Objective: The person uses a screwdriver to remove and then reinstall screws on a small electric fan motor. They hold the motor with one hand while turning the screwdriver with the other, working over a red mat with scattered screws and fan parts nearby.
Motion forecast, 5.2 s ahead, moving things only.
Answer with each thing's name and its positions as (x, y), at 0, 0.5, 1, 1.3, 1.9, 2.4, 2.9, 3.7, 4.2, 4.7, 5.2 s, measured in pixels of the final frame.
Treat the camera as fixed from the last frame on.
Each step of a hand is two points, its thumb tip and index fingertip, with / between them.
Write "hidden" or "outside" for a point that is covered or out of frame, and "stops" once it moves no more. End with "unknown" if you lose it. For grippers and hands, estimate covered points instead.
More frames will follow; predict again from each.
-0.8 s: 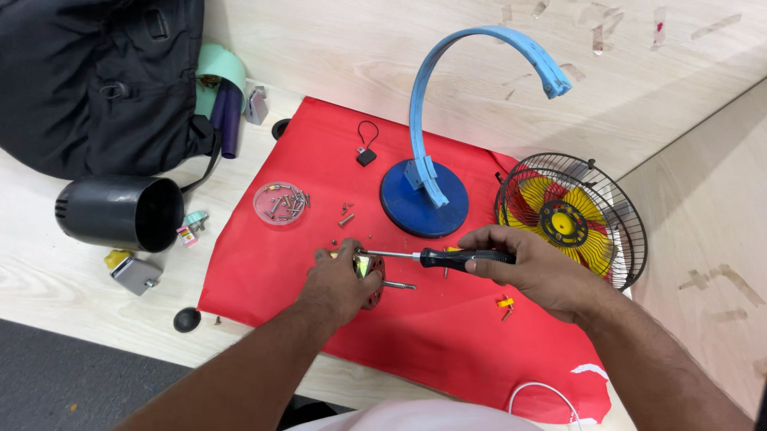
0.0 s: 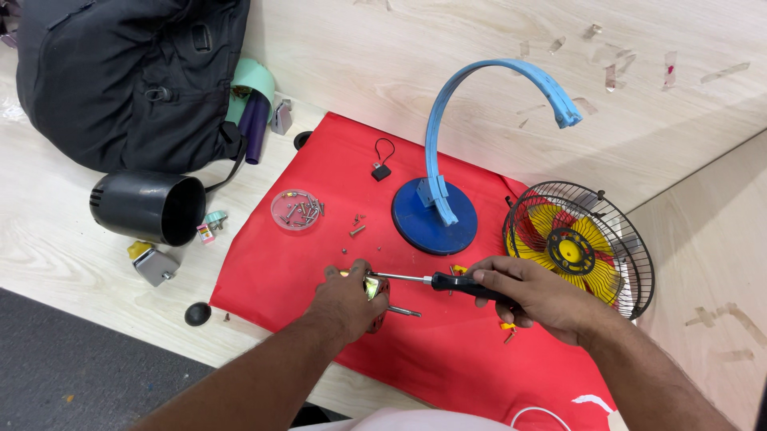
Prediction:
right hand: (481, 273)/(470, 285) (483, 267)/(471, 264) (483, 259)/(482, 288) (482, 284)/(476, 273) (489, 263)/(474, 275) (478, 287)/(468, 280) (490, 258)/(477, 264) (492, 255)/(474, 270) (494, 251)/(468, 279) (488, 260)/(474, 272) (480, 286)/(473, 275)

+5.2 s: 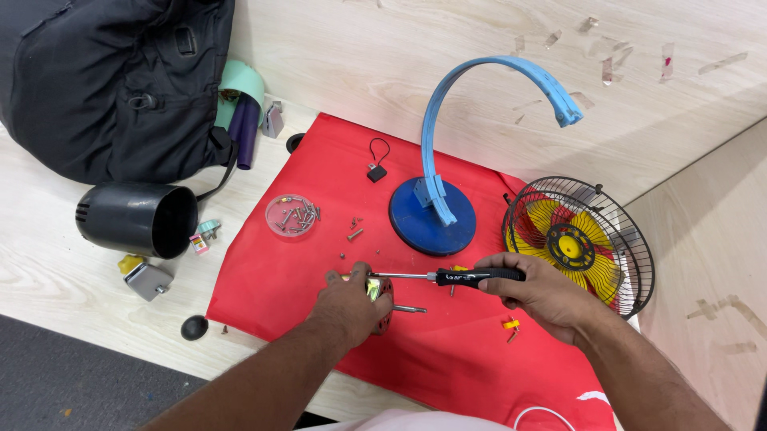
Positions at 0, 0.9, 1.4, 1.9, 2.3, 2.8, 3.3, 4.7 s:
left hand: (388, 302)/(363, 272) (390, 306)/(371, 277) (387, 301)/(362, 276) (380, 310)/(373, 286) (386, 297)/(361, 275) (386, 304)/(371, 280) (378, 316)/(378, 294) (386, 302)/(362, 276)
right hand: (481, 286)/(474, 275) (497, 252)/(481, 284) (485, 271)/(486, 286) (490, 262)/(501, 289) (492, 259)/(501, 296) (496, 248)/(484, 283) (494, 254)/(475, 269) (486, 270)/(476, 254)

